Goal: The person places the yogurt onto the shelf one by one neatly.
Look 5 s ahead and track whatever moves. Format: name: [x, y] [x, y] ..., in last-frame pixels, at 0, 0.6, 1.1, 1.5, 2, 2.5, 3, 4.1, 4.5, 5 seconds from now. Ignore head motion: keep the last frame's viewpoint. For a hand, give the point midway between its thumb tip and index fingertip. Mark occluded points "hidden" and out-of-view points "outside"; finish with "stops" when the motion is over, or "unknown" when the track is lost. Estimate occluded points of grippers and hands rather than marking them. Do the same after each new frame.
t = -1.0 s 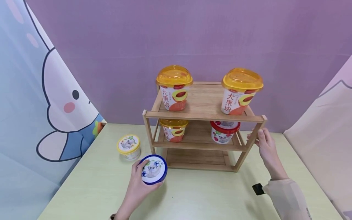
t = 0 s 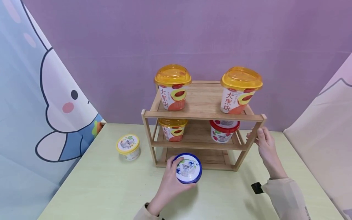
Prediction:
small yogurt cup with blue-rimmed lid: [188, 169] [205, 168] [215, 168] [218, 165] [219, 161] [219, 157] [220, 155] stops
left hand: [188, 172] [207, 170] [216, 169] [220, 165] [221, 160] [219, 153] [219, 150] unknown

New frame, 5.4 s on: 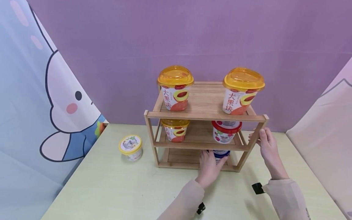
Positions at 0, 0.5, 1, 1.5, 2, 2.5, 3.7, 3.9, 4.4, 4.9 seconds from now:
left hand: [218, 150] [219, 162] [204, 165] [179, 164] [157, 161] [139, 154] [130, 151] [130, 151] [133, 150] [138, 148]

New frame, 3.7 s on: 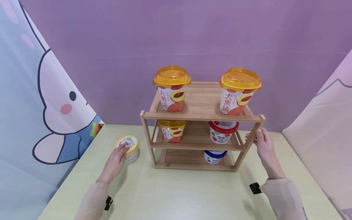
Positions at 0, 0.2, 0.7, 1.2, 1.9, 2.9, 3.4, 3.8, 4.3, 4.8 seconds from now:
left hand: [126, 152] [126, 152] [130, 151] [135, 149] [136, 148] [130, 151] [133, 150] [134, 150] [134, 150] [128, 148]

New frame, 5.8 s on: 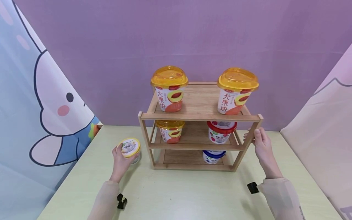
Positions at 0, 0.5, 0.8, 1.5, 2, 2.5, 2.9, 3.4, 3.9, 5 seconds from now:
small yogurt cup with yellow-rimmed white lid: [130, 150] [129, 151] [129, 150] [129, 152] [134, 155] [144, 162] [157, 165] [170, 165] [174, 164] [176, 158]
left hand: [128, 149] [128, 150] [128, 149] [128, 151] [133, 157] [144, 164] [157, 166] [170, 167] [174, 165] [174, 154]

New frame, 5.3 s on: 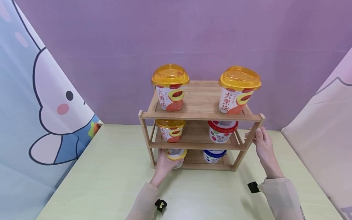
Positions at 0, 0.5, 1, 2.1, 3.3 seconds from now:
left hand: [174, 150] [175, 148] [176, 147] [174, 147] [172, 161]

